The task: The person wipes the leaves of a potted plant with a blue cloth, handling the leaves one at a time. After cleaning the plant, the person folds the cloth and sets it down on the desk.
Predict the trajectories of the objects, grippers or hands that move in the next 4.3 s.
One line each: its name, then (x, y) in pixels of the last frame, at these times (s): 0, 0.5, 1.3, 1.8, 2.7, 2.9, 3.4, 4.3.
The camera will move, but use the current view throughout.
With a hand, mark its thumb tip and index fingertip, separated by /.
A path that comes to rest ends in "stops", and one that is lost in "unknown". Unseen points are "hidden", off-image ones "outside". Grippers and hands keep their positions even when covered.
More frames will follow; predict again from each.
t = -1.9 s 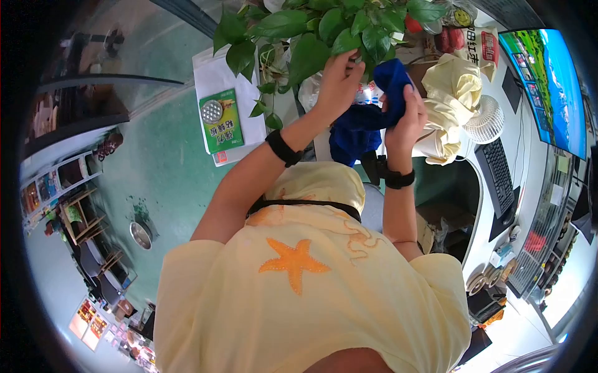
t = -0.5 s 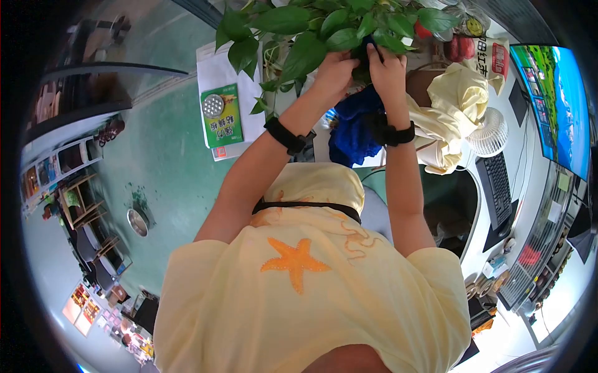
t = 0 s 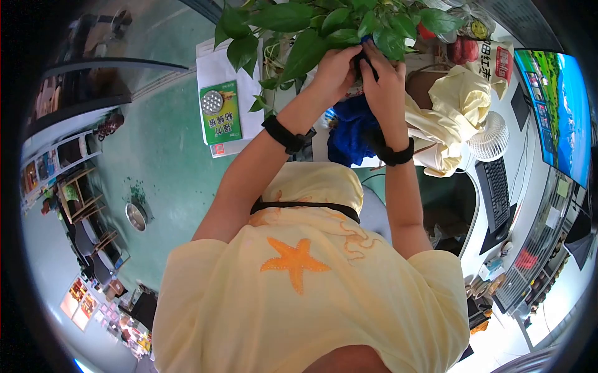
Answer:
left hand: (358, 44)/(363, 46) (355, 43)/(363, 47) (348, 37)/(357, 38) (348, 48)/(358, 49) (381, 45)/(383, 41) (371, 42)/(373, 35) (365, 42)/(366, 30) (372, 48)/(373, 41)
right hand: (366, 61)/(365, 47) (370, 58)/(372, 45) (372, 67)/(375, 54) (387, 96)/(382, 84) (381, 61)/(384, 44) (378, 54)/(381, 36) (377, 59)/(379, 39) (391, 78)/(392, 59)

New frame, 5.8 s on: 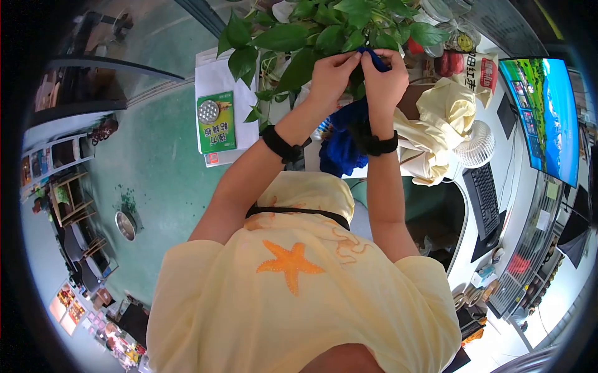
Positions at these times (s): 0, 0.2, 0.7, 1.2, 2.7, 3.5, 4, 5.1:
blue cloth: (349, 119) (350, 117) (354, 124) (353, 128) (346, 117) (379, 135) (374, 128) (359, 123)
left hand: (359, 55)/(360, 55) (358, 56)/(359, 54) (357, 52)/(359, 52) (351, 47)/(352, 50) (353, 34)/(362, 39) (388, 112)/(396, 95) (362, 61)/(364, 41) (357, 60)/(355, 38)
right hand: (366, 54)/(376, 54) (369, 51)/(379, 52) (394, 75)/(405, 72) (373, 92)/(378, 84) (366, 64)/(373, 45) (411, 112)/(420, 102) (396, 93)/(409, 81) (369, 68)/(375, 51)

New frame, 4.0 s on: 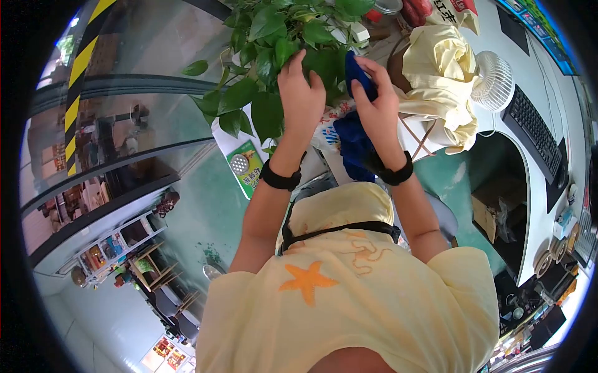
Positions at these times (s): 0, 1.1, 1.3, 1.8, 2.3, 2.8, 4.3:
blue cloth: (353, 129) (342, 129) (345, 124) (341, 129) (319, 94) (348, 121) (358, 139)
left hand: (313, 71)/(302, 52) (310, 71)/(298, 51) (310, 72)/(300, 54) (310, 70)/(301, 53) (300, 56)/(299, 51) (317, 75)/(312, 52) (334, 112)/(332, 102)
right hand: (356, 82)/(360, 62) (323, 73)/(316, 54) (334, 63)/(329, 47) (322, 71)/(316, 56) (331, 114)/(319, 95) (338, 62)/(337, 40) (379, 126)/(372, 109)

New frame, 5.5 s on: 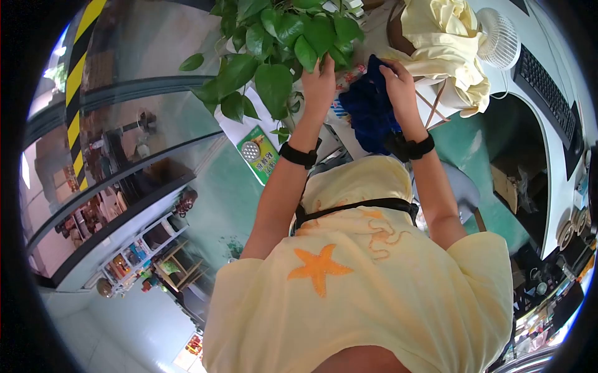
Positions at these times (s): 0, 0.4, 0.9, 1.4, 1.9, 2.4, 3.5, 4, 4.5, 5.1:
blue cloth: (370, 106) (364, 108) (390, 108) (363, 114) (365, 108) (378, 85) (364, 95) (364, 107) (364, 104) (377, 90)
left hand: (328, 61)/(331, 54) (331, 39)/(341, 43) (312, 34)/(333, 29) (313, 36)/(335, 34) (315, 44)/(332, 46) (359, 50)/(354, 44) (337, 37)/(342, 29) (328, 39)/(335, 32) (325, 36)/(335, 30) (347, 50)/(345, 44)
right hand: (383, 66)/(381, 59) (363, 60)/(365, 45) (345, 73)/(343, 48) (353, 59)/(346, 38) (374, 82)/(363, 69) (390, 39)/(381, 18) (356, 40)/(344, 24) (355, 62)/(345, 44) (352, 48)/(341, 27) (389, 72)/(380, 45)

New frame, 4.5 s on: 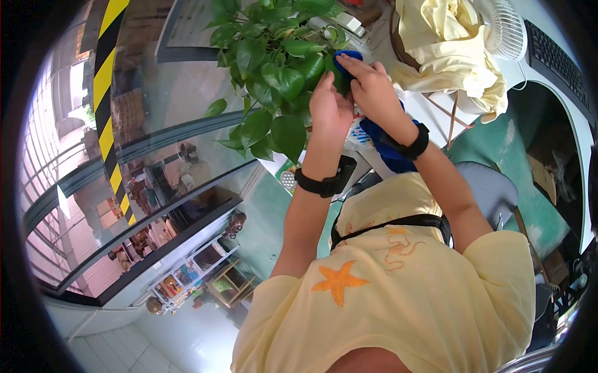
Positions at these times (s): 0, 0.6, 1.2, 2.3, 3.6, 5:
blue cloth: (377, 135) (387, 119) (388, 118) (387, 144) (383, 138) (326, 200)
left hand: (327, 73)/(336, 63) (350, 84)/(350, 74) (355, 58)/(354, 58) (332, 62)/(340, 62) (328, 64)/(347, 60) (289, 196)/(291, 187)
right hand: (355, 80)/(340, 60) (396, 98)/(381, 72) (396, 85)/(386, 62) (366, 95)/(349, 76) (370, 95)/(353, 77) (332, 177)/(326, 169)

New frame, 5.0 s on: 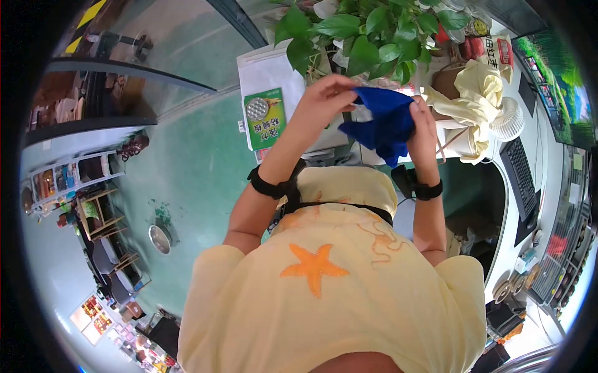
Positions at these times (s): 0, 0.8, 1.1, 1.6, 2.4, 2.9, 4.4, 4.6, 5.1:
blue cloth: (384, 121) (379, 116) (377, 115) (389, 95) (374, 84) (376, 82) (376, 67) (365, 64) (366, 67)
left hand: (351, 93)/(358, 88) (364, 107)/(364, 95) (373, 99)/(380, 96) (355, 49)/(345, 40) (357, 54)/(355, 51) (359, 56)/(358, 52) (355, 22)/(354, 15) (356, 37)/(357, 27) (348, 48)/(348, 38)
right hand: (409, 105)/(402, 98) (390, 115)/(400, 91) (382, 115)/(379, 90) (399, 54)/(405, 50) (376, 44)/(386, 43) (383, 38)/(388, 40) (389, 38)/(396, 37) (368, 37)/(375, 31) (384, 27)/(390, 27)

